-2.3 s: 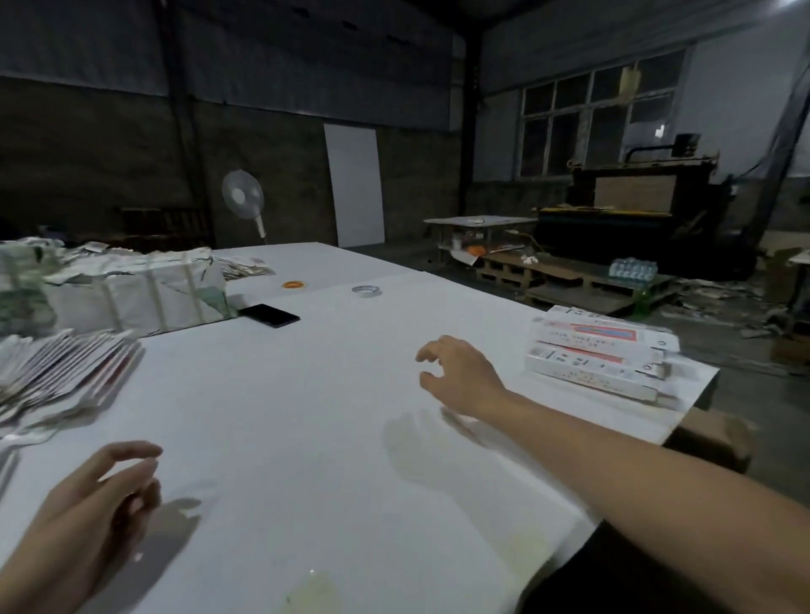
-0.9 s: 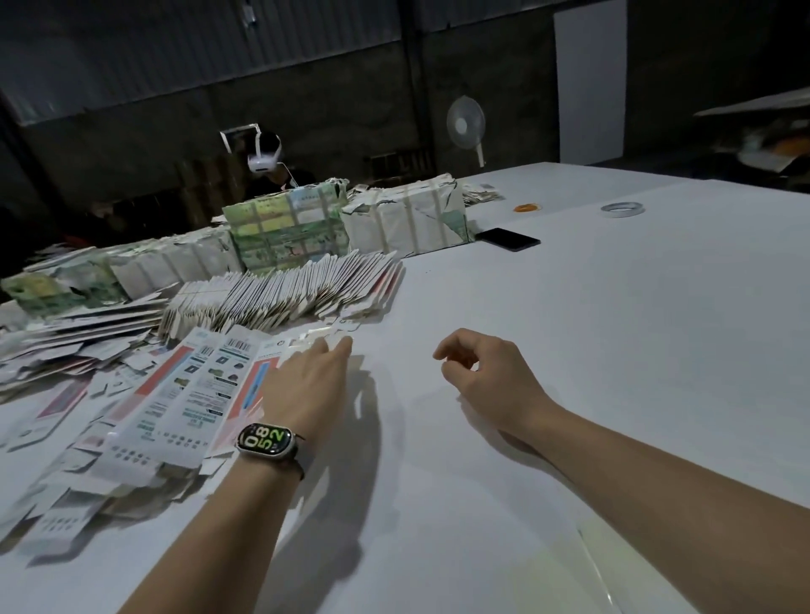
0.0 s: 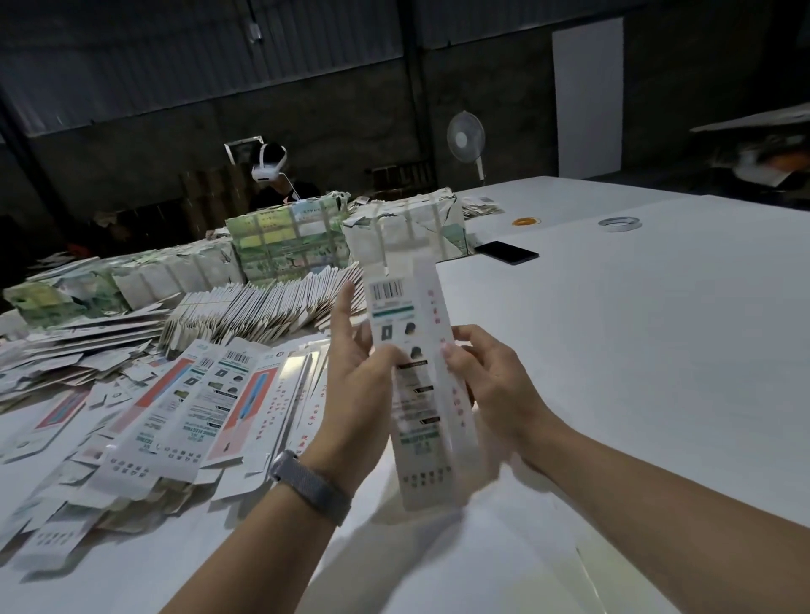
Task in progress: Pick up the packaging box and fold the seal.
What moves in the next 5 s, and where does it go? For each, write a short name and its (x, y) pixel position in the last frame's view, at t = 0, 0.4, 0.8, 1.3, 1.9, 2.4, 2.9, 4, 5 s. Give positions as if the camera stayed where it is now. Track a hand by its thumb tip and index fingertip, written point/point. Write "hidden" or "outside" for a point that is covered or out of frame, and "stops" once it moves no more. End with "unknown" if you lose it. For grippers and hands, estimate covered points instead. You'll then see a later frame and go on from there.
white and pink toothbrush packaging box: (421, 386) (436, 410) (451, 417) (449, 420) (453, 422) (455, 425) (455, 429) (462, 441) (468, 441)
left hand: (397, 351)/(357, 280) (394, 352)/(446, 361) (411, 352)/(442, 347) (419, 347)/(422, 323) (416, 355)/(409, 326) (419, 359)/(406, 322) (417, 361)/(415, 329) (439, 367)/(444, 338) (441, 367)/(443, 342)
right hand: (446, 345)/(432, 342) (450, 346)/(426, 346) (424, 367)/(426, 338) (429, 367)/(419, 339) (438, 359)/(412, 360) (434, 362)/(409, 357) (437, 356)/(413, 355) (458, 346)/(452, 343) (458, 351)/(453, 328)

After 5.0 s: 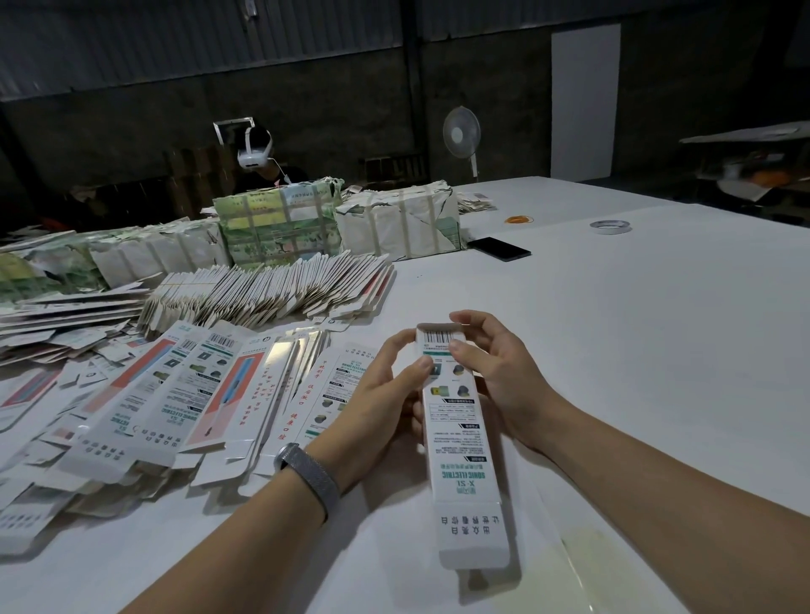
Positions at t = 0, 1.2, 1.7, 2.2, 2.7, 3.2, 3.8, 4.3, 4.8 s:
white and pink toothbrush packaging box: (457, 433) (464, 455) (462, 455) (462, 457) (468, 462) (474, 447) (469, 442) (477, 440) (488, 435)
left hand: (434, 358)/(437, 333) (450, 375)/(450, 343) (451, 377)/(449, 340) (454, 384)/(449, 337) (460, 385)/(451, 340) (446, 375)/(432, 342) (444, 367)/(430, 341) (446, 365)/(423, 346) (435, 359)/(415, 324)
right hand: (451, 343)/(447, 319) (457, 347)/(452, 353) (451, 341)/(446, 355) (457, 341)/(450, 354) (454, 341)/(447, 354) (458, 334)/(455, 324) (455, 331)/(456, 333) (448, 336)/(445, 334) (431, 399)/(442, 320)

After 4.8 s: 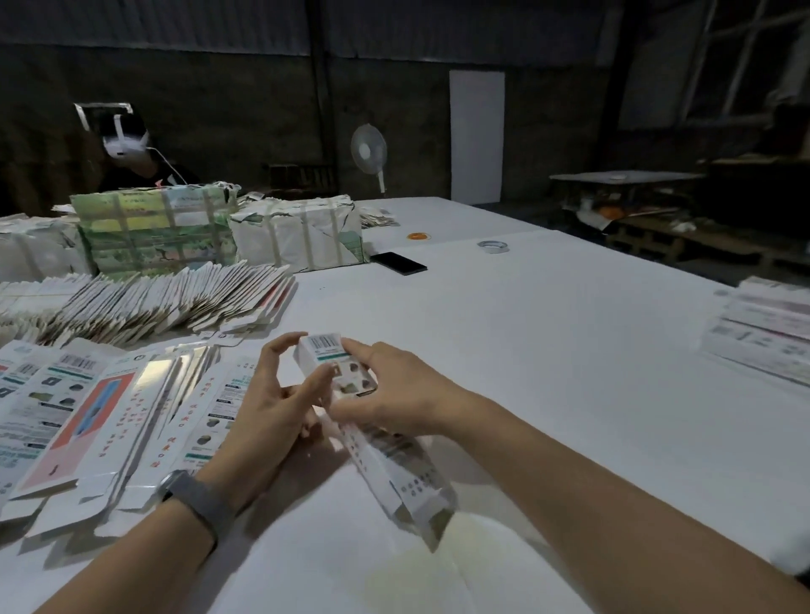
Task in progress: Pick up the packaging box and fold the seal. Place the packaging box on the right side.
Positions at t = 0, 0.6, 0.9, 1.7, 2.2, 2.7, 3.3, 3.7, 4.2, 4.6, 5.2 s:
white and pink toothbrush packaging box: (373, 433) (724, 370) outside hidden hidden hidden hidden hidden hidden hidden hidden
white and pink toothbrush packaging box: (202, 424) (202, 424) (202, 424) (239, 410) (272, 400) (312, 389) (335, 403) (338, 405) (340, 411) (338, 415) (337, 424)
left hand: (329, 367)/(311, 334) (342, 394)/(345, 354) (339, 393)/(346, 363) (276, 417)/(272, 401) (279, 408)/(282, 380) (290, 350)/(294, 311) (332, 365)/(312, 344) (331, 353)/(321, 358) (332, 360)/(346, 365) (335, 345)/(345, 369) (320, 348)/(335, 345)
right hand: (325, 406)/(338, 330) (681, 359)/(678, 326) (665, 335)/(657, 307) (353, 367)/(339, 366) (348, 371)/(333, 369) (340, 348)/(324, 358) (338, 345)/(324, 348) (335, 347)/(321, 339) (354, 331)/(338, 321) (347, 338)/(339, 325) (336, 342)/(337, 317)

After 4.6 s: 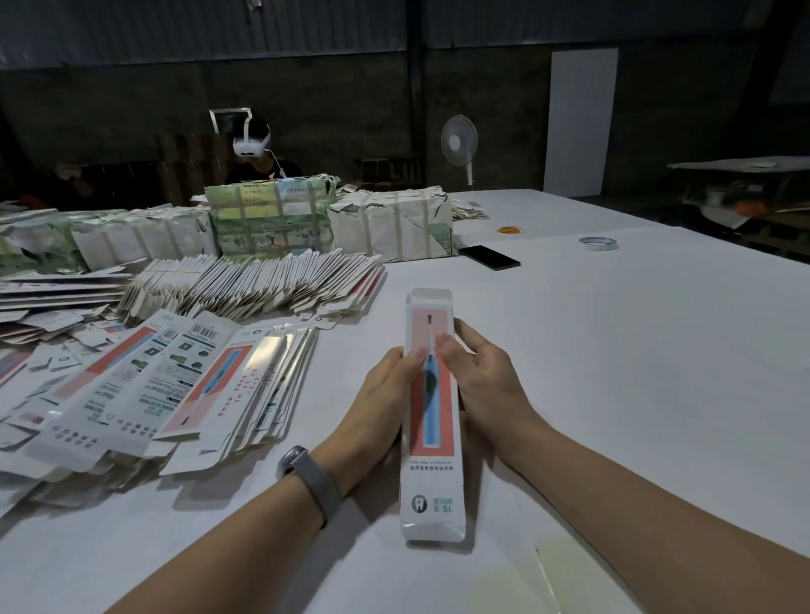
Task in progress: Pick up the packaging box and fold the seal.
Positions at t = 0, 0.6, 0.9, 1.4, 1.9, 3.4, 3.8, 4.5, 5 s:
white and pink toothbrush packaging box: (433, 415) (432, 424) (430, 431) (429, 442) (430, 449) (434, 465) (435, 469) (434, 471) (436, 475)
left hand: (428, 339)/(434, 365) (413, 341)/(425, 339) (408, 346)/(407, 329) (412, 355)/(415, 338) (419, 358)/(418, 347) (439, 370)/(439, 357) (440, 375)/(442, 359) (441, 381)/(437, 347) (442, 384)/(438, 344)
right hand: (440, 334)/(431, 319) (428, 336)/(430, 310) (424, 339)/(428, 313) (431, 345)/(432, 337) (432, 355)/(446, 337) (446, 343)/(437, 356) (436, 345)/(434, 357) (446, 339)/(440, 349) (448, 343)/(441, 358)

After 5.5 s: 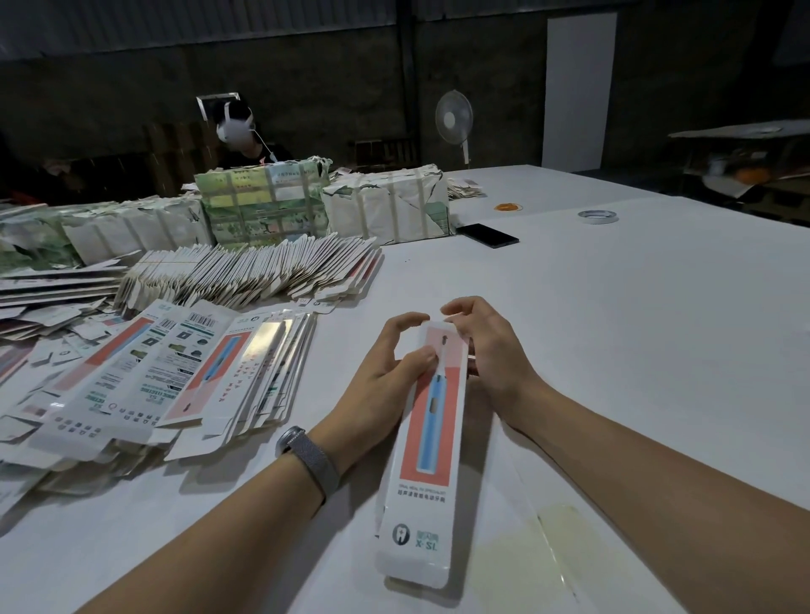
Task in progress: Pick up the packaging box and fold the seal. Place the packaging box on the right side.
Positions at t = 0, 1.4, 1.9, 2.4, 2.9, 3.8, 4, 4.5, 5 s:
white and pink toothbrush packaging box: (427, 443) (438, 385) outside outside outside hidden hidden hidden hidden
white and pink toothbrush packaging box: (229, 367) (229, 367) (229, 367) (229, 367) (229, 367) (231, 365) (237, 356) (409, 354) (414, 371)
left hand: (431, 348)/(431, 322) (405, 318)/(374, 305) (388, 318)/(376, 300) (410, 335)/(421, 326) (394, 359)/(405, 339) (294, 340)/(305, 315) (304, 329)/(311, 322) (386, 304)/(369, 269) (408, 329)/(400, 300)
right hand: (455, 317)/(441, 318) (398, 388)/(404, 303) outside/(807, 344) (715, 332)/(711, 312) (429, 355)/(419, 349) (427, 360)/(418, 359) (428, 363)/(417, 362) (425, 321)/(411, 316) (425, 322)/(423, 307)

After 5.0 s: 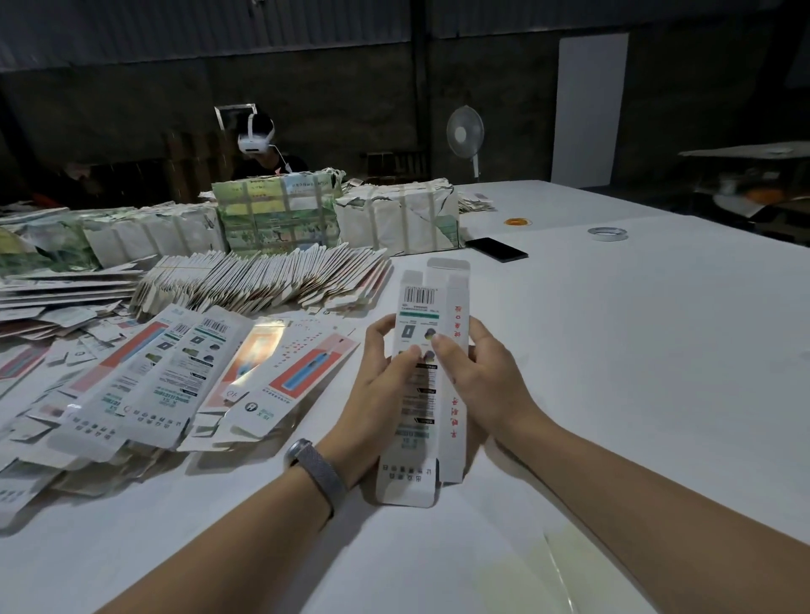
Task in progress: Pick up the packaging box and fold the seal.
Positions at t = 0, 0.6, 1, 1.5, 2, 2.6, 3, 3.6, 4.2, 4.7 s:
white and pink toothbrush packaging box: (425, 384) (449, 395) (444, 402) (439, 412) (438, 423) (444, 437) (447, 437) (450, 441) (455, 448) (454, 451)
left hand: (418, 341)/(411, 312) (444, 346)/(423, 302) (420, 335)/(417, 310) (412, 337)/(401, 308) (416, 346)/(413, 314) (433, 357)/(434, 327) (436, 357)/(435, 323) (443, 363)/(437, 329) (452, 371)/(435, 332) (452, 378)/(440, 335)
right hand: (435, 335)/(434, 320) (437, 334)/(425, 326) (434, 336)/(413, 334) (431, 340)/(403, 346) (430, 341)/(408, 336) (445, 334)/(440, 343) (450, 333)/(463, 328) (445, 335)/(453, 316) (450, 328)/(448, 341) (446, 335)/(444, 341)

